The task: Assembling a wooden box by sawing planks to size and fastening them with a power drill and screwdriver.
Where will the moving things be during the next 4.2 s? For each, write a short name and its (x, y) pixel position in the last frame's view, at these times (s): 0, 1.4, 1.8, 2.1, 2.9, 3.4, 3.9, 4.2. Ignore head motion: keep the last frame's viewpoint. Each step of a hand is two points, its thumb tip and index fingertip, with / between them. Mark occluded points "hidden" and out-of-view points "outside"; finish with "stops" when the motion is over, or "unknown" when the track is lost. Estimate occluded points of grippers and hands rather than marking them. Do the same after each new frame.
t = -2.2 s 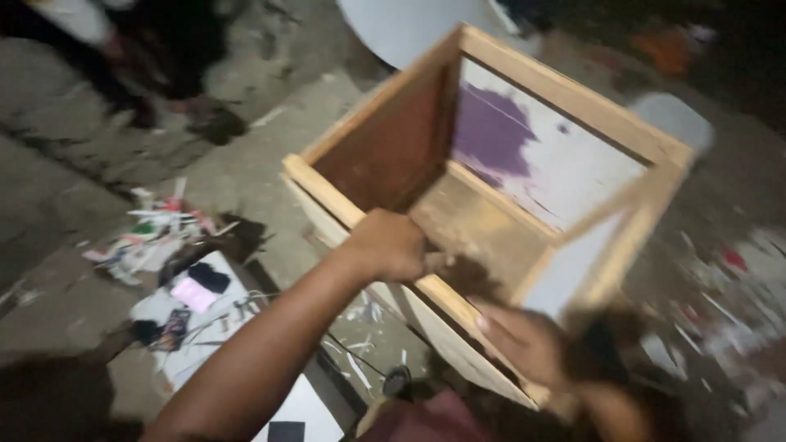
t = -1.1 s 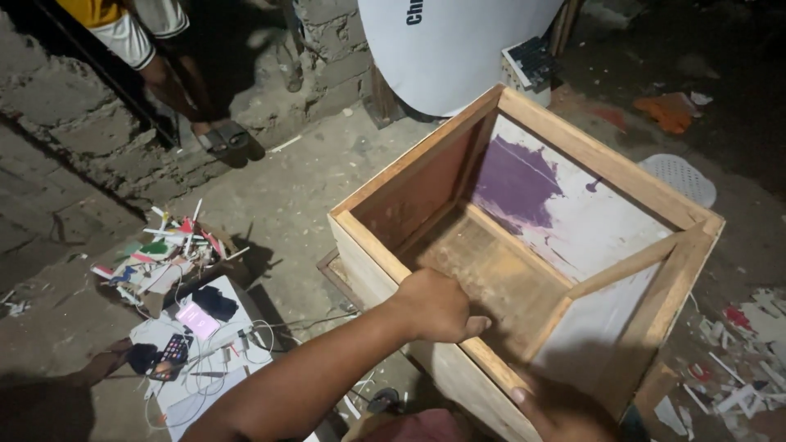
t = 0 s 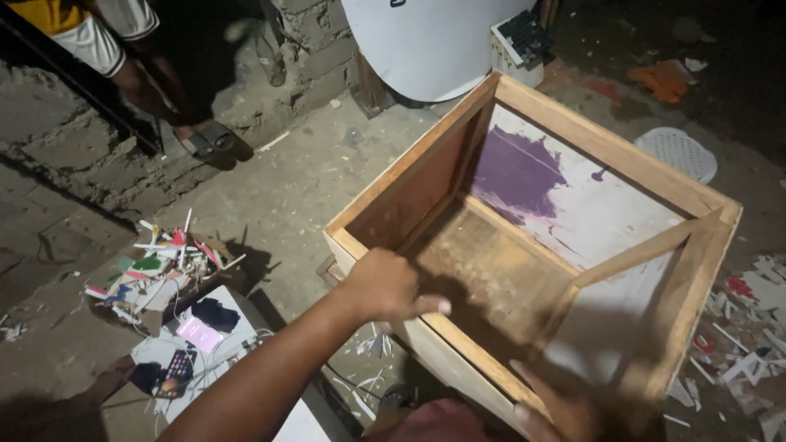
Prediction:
open wooden box with purple-stained panel: (522, 260) (521, 244) (528, 249) (525, 248) (530, 250) (549, 269) (542, 267) (547, 275)
left hand: (447, 310)/(386, 304) (488, 385)/(472, 358) (491, 382)/(472, 361) (487, 392)/(470, 363) outside outside outside outside/(602, 441)
right hand: (522, 411)/(519, 362) (545, 426)/(561, 378) (538, 364)/(542, 401) (538, 369)/(546, 414) outside outside outside outside

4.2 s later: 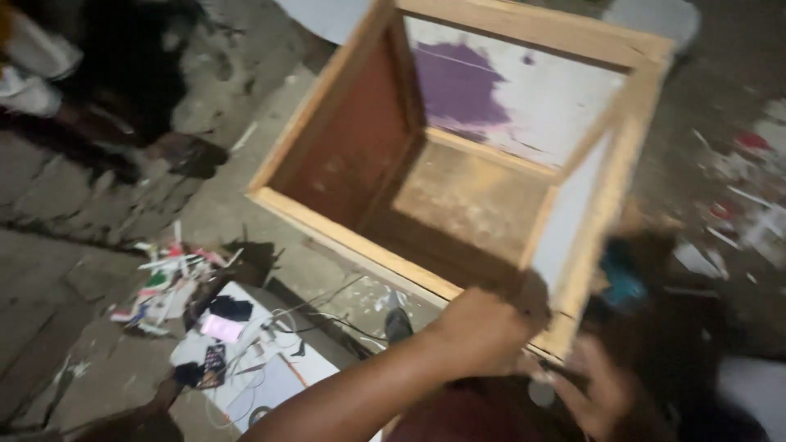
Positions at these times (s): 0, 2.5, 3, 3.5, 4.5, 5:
open wooden box with purple-stained panel: (467, 172) (445, 145) (449, 184) (436, 145) (450, 157) (459, 134)
left hand: (546, 379)/(533, 312) (278, 164)/(270, 144) (295, 178)/(285, 181) (285, 170)/(283, 162) (298, 179)/(283, 175) (469, 278)/(478, 226)
right hand: (553, 382)/(561, 346) (724, 266)/(731, 214) (529, 365)/(520, 374) unknown

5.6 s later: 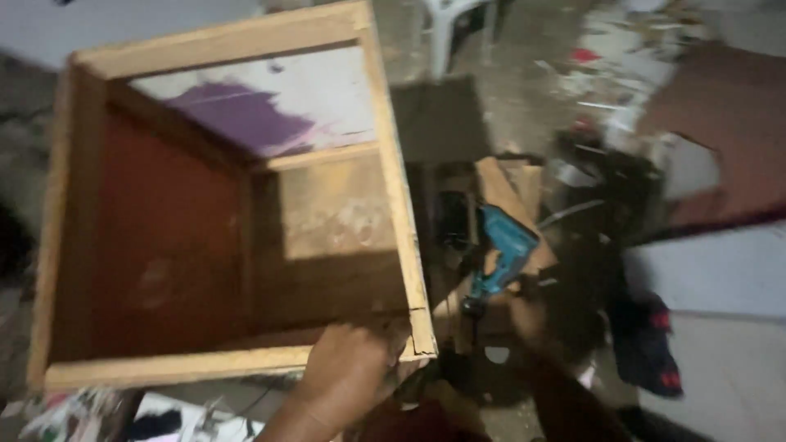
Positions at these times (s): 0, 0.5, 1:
open wooden box with purple-stained panel: (239, 209) (251, 220) (246, 222)
teal power drill: (507, 246) (512, 237) (582, 308)
left hand: (422, 369)/(393, 352) (387, 377)/(375, 375) (420, 364)/(401, 343)
right hand: (507, 289)/(499, 298) (511, 244)/(516, 251) (573, 348)/(571, 345)

